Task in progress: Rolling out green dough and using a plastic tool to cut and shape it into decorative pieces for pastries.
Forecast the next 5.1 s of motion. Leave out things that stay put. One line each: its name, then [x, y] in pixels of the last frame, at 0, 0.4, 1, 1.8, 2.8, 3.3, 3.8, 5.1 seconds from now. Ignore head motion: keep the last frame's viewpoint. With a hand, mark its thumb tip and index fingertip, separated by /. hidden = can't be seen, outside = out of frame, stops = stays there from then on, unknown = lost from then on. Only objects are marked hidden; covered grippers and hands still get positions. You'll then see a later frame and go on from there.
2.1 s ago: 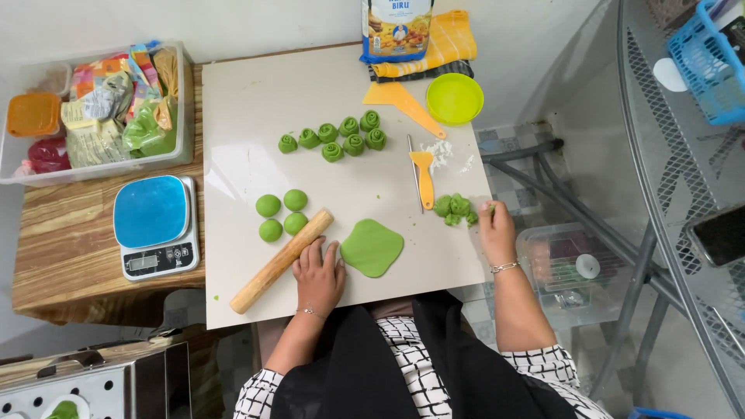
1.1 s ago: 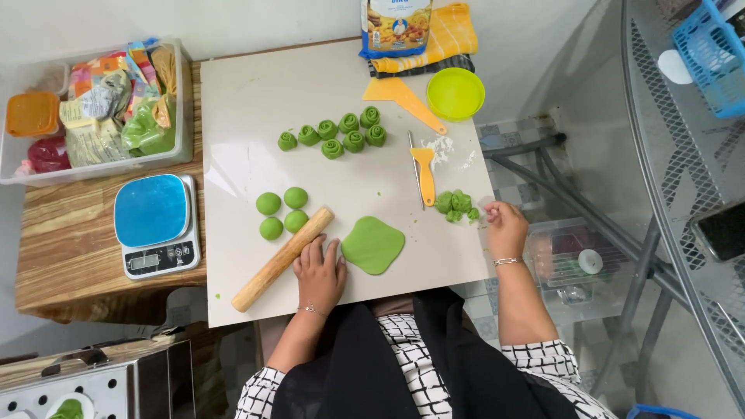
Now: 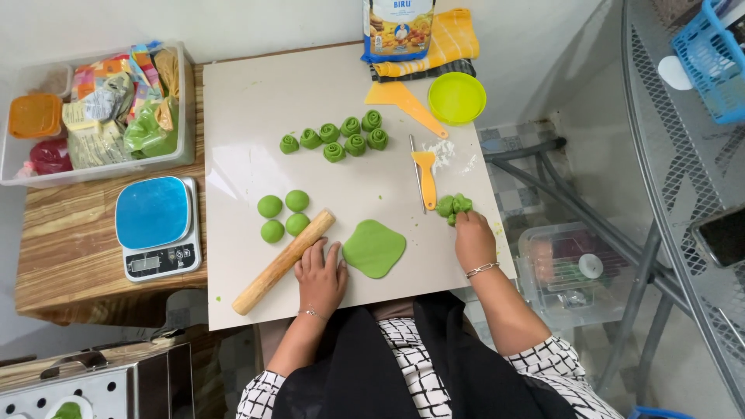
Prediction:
small green dough piece: hidden hidden [455, 221] [399, 207] [382, 204] [369, 208] hidden [380, 203]
right hand: [463, 224]/[462, 224] [452, 221]/[455, 221] [466, 227]/[459, 221] [400, 199]/[394, 206] [387, 205]/[374, 190] [387, 197]/[387, 193] [368, 211]/[365, 213] [375, 207]/[374, 197]

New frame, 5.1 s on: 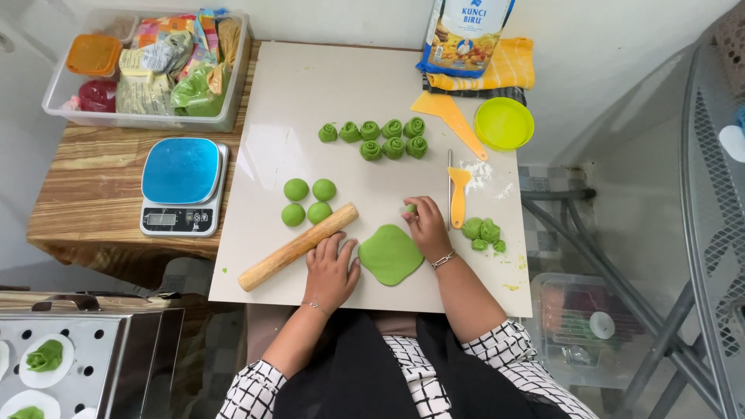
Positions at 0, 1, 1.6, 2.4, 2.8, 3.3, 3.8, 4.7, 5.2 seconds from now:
small green dough piece: [409, 209] [407, 216] [408, 211] [414, 217] [399, 239] [397, 247] [395, 254] [390, 250] [388, 249]
left hand: [355, 262]/[355, 244] [355, 262]/[355, 245] [355, 263]/[354, 244] [355, 261]/[354, 245] [354, 262]/[353, 245] [354, 261]/[353, 245] [354, 262]/[354, 245] [389, 276]/[388, 252] [388, 276]/[387, 251]
right hand: [404, 212]/[404, 201] [399, 218]/[399, 207] [406, 215]/[401, 200] [399, 219]/[404, 208] [405, 240]/[395, 238] [409, 247]/[395, 235] [394, 254]/[396, 250] stops

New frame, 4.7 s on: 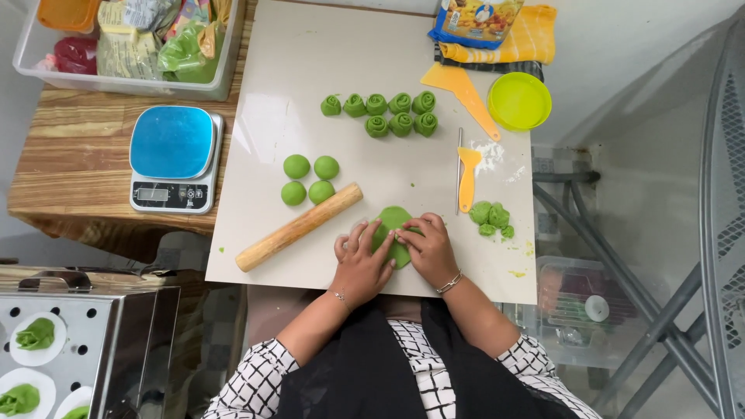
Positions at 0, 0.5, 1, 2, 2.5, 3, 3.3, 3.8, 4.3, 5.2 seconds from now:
right hand: [398, 236]/[397, 232] [394, 238]/[397, 231] [422, 240]/[404, 230] [423, 240]/[404, 226] [402, 236]/[405, 231] [400, 238]/[401, 236] [402, 234]/[402, 231] [397, 239]/[399, 234] [405, 239]/[403, 237] [425, 243]/[401, 229]

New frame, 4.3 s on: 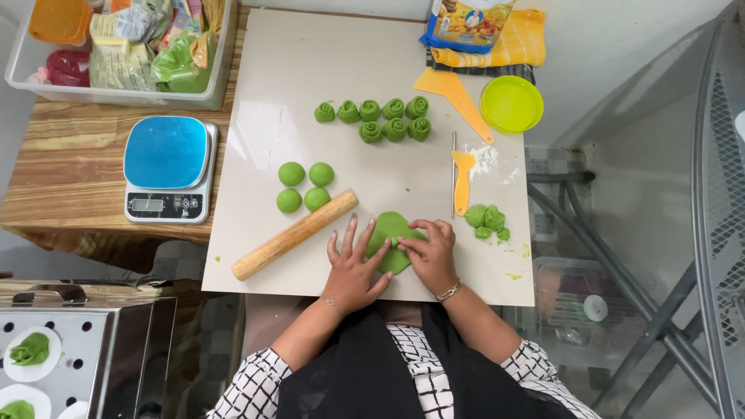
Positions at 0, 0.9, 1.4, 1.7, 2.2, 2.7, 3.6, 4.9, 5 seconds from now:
small yellow plastic scraper: [462, 180] [462, 180] [462, 180] [462, 179] [467, 176] [488, 161] [509, 174] [421, 235] [422, 235]
left hand: [391, 275]/[390, 245] [393, 275]/[388, 239] [397, 276]/[389, 241] [380, 263]/[372, 235] [372, 260]/[367, 234] [372, 259]/[369, 236] [373, 259]/[370, 236] [366, 256]/[359, 236] [366, 256]/[359, 236]
right hand: [401, 245]/[400, 242] [421, 248]/[397, 234] [423, 251]/[397, 236] [460, 203]/[466, 193] [458, 196]/[475, 180] [488, 188]/[492, 184] [516, 201]/[518, 191] [425, 232]/[426, 234] [425, 233]/[425, 234]

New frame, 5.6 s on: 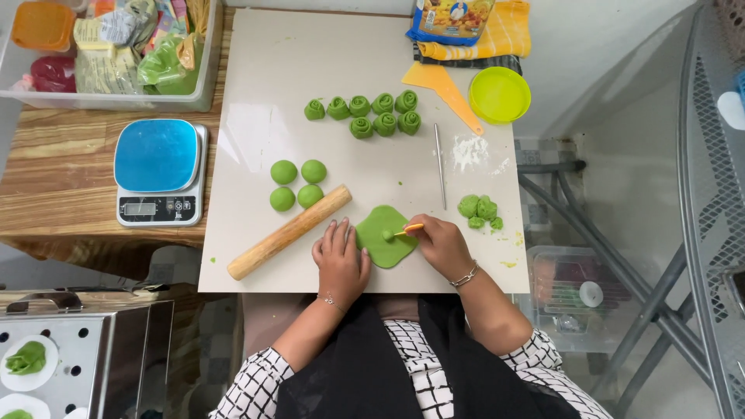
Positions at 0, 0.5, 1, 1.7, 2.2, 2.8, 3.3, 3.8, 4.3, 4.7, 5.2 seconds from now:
small yellow plastic scraper: [411, 228] [425, 224] [450, 221] [400, 205] [393, 209] [396, 165] [381, 224] [374, 228] [365, 231] [348, 232] [408, 224]
left hand: [362, 250]/[354, 229] [362, 251]/[354, 229] [360, 250]/[351, 228] [359, 250]/[350, 227] [358, 249]/[350, 228] [358, 249]/[350, 227] [371, 257]/[340, 228] [371, 257]/[339, 227] [368, 257]/[337, 227] [356, 261]/[336, 228] [356, 263]/[344, 234]
right hand: [411, 228]/[410, 232] [429, 219]/[427, 228] [449, 222]/[453, 225] [394, 206]/[406, 189] [388, 215]/[392, 200] [391, 169]/[392, 160] [387, 221]/[387, 221] [377, 226]/[379, 227] [366, 228]/[367, 232] [351, 232]/[350, 236] [430, 222]/[428, 210]

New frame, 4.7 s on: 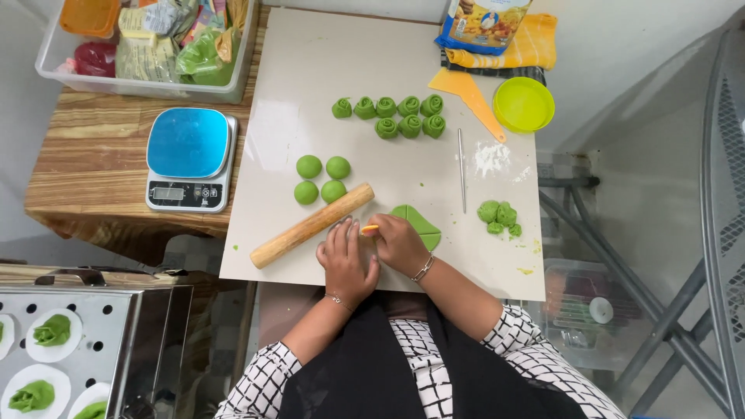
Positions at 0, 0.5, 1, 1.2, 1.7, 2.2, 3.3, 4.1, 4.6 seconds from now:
small yellow plastic scraper: [369, 229] [432, 223] [429, 254] [427, 253] [426, 253] [422, 261] [487, 240] [449, 267] [446, 264]
left hand: [375, 258]/[358, 224] [376, 260]/[367, 230] [382, 256]/[376, 238] [383, 256]/[376, 237] [384, 257]/[375, 236] [384, 256]/[376, 236] [373, 249]/[360, 227] stops
right hand: [372, 229]/[371, 232] [455, 222]/[453, 211] [438, 248]/[432, 243] [436, 248]/[432, 243] [434, 245]/[431, 244] [426, 254]/[424, 254] [500, 250]/[513, 243] [458, 282]/[461, 268] [453, 280]/[458, 268]

